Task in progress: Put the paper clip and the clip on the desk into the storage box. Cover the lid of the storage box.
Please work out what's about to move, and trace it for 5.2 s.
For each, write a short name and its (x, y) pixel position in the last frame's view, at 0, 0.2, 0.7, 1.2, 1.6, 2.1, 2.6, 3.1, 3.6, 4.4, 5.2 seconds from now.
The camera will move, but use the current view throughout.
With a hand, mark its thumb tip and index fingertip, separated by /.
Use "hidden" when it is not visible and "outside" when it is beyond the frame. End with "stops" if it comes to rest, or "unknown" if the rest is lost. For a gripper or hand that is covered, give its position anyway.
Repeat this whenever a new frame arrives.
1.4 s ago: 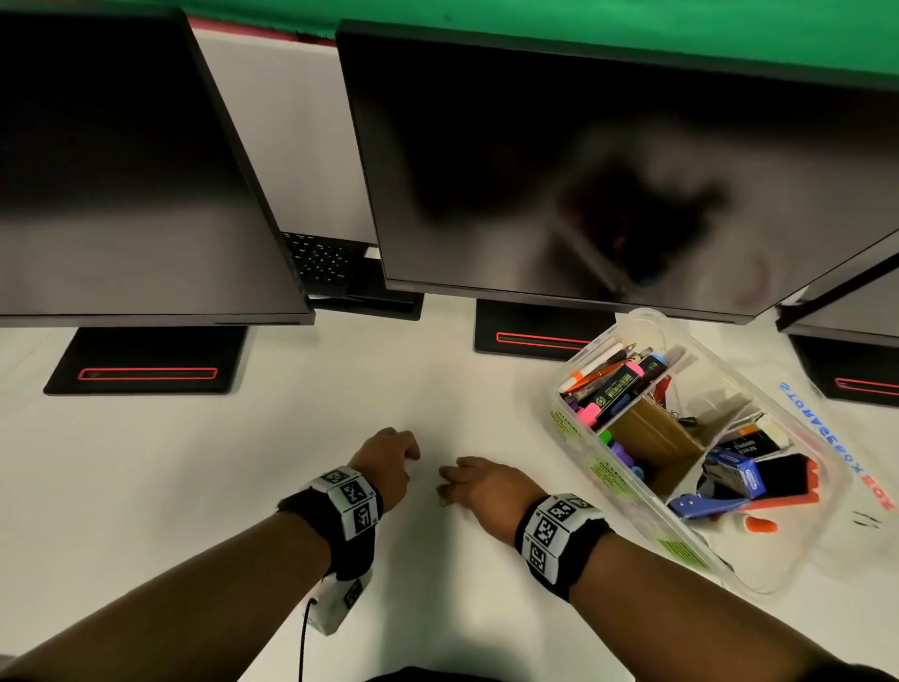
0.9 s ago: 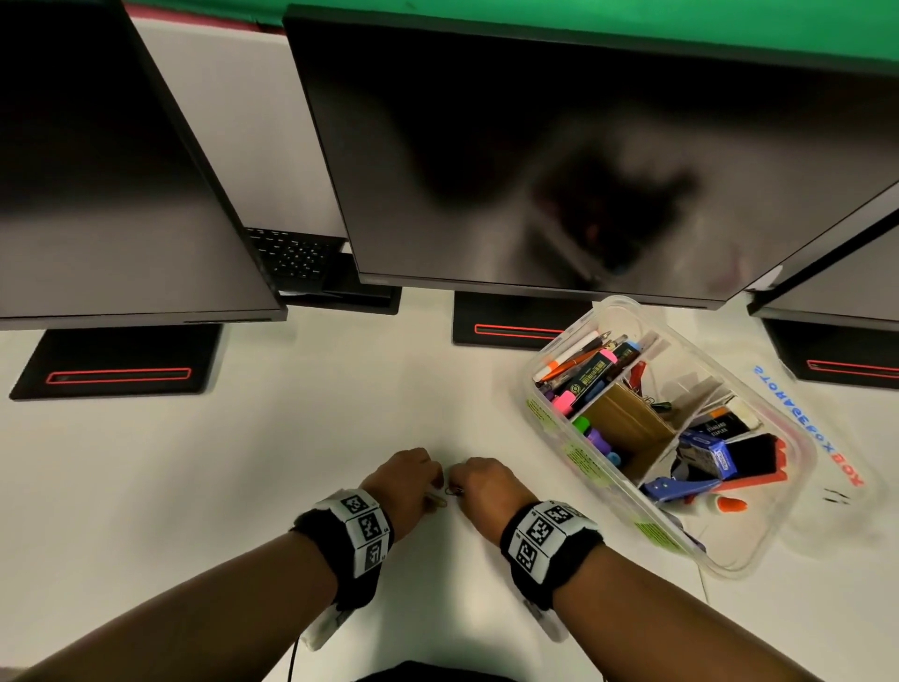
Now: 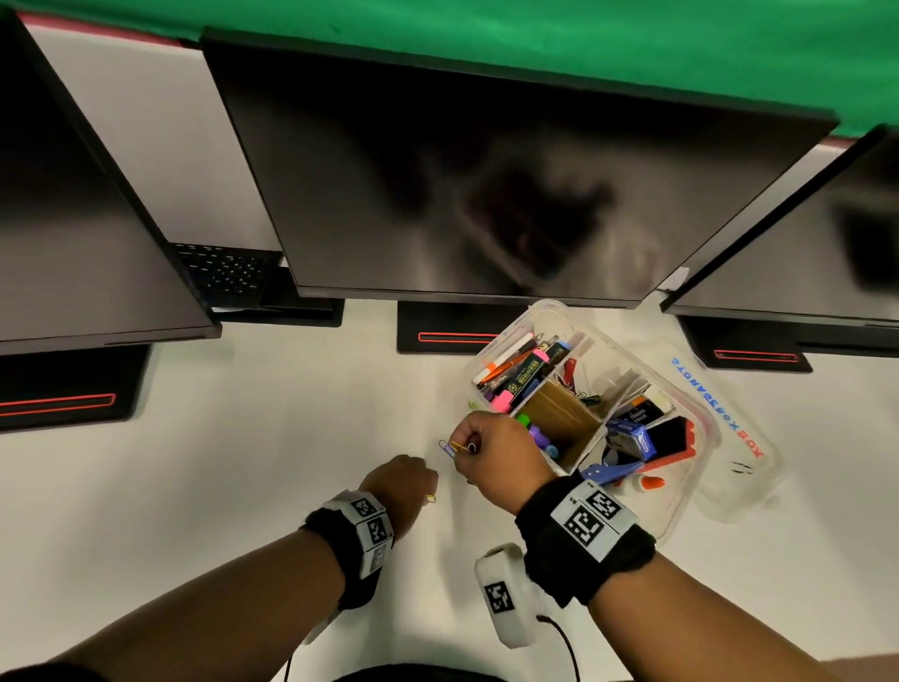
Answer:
clear storage box with stationery: (590, 419) (590, 419) (590, 419) (590, 419) (593, 420) (531, 418) (510, 428) stops
clear lid with pink handle: (709, 426) (709, 426) (709, 426) (709, 426) (709, 426) (709, 426) (701, 414) (671, 378) (627, 317) (508, 377) (508, 412)
small bunch of colored clips: (458, 447) (554, 373) hidden hidden hidden hidden hidden hidden hidden hidden hidden
yellow paper clip: (430, 498) (429, 504) (469, 394) (604, 388) hidden hidden hidden hidden hidden hidden hidden
left hand: (423, 488)/(430, 483) (417, 493)/(423, 489) (467, 393)/(466, 392) (605, 377)/(604, 373) (564, 377)/(580, 364) (417, 435)/(412, 365) (401, 444)/(392, 370) (412, 440)/(391, 370) (420, 375)/(394, 314) (381, 372)/(390, 384) (392, 392)/(362, 362)
right hand: (457, 455)/(447, 455) (540, 384)/(540, 384) (608, 378)/(610, 374) (689, 432)/(700, 411) (681, 429)/(677, 403) (615, 380)/(612, 345) (649, 440)/(664, 415) (704, 436)/(695, 415) (739, 331)/(703, 317) (615, 397)/(617, 387) (614, 412)/(631, 418)

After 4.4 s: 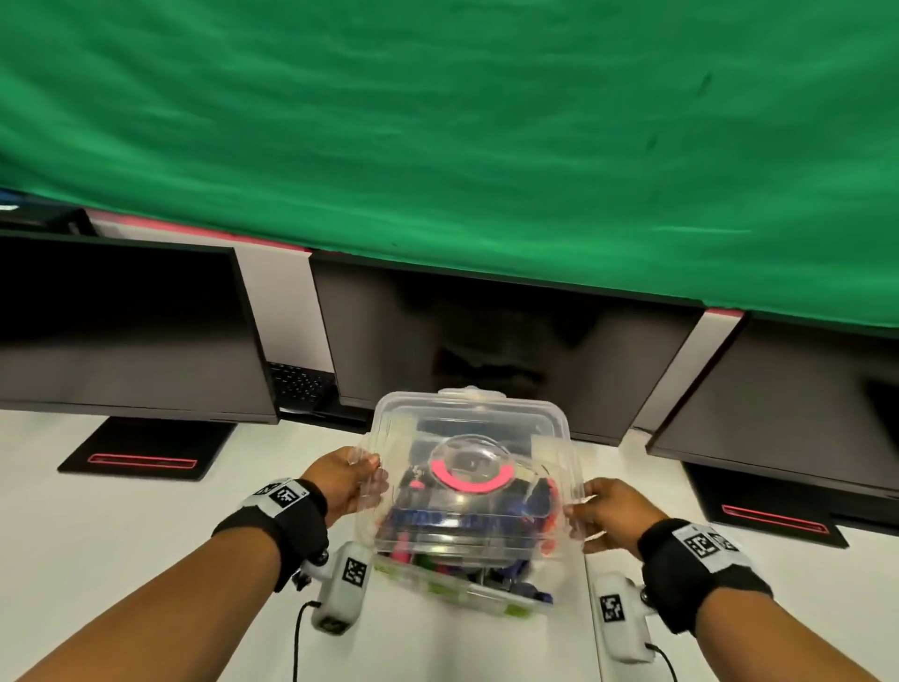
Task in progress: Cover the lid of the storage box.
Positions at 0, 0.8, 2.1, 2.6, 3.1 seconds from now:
clear lid with pink handle: (471, 475) (473, 514) (468, 516) (477, 519) (468, 524)
left hand: (375, 457)/(378, 465) (385, 480)/(368, 454) (375, 481)/(373, 459) (454, 593)/(465, 500) (448, 593)/(469, 495)
right hand: (564, 509)/(572, 503) (572, 529)/(587, 537) (567, 525)/(575, 532) (495, 509)/(495, 450) (497, 514)/(490, 464)

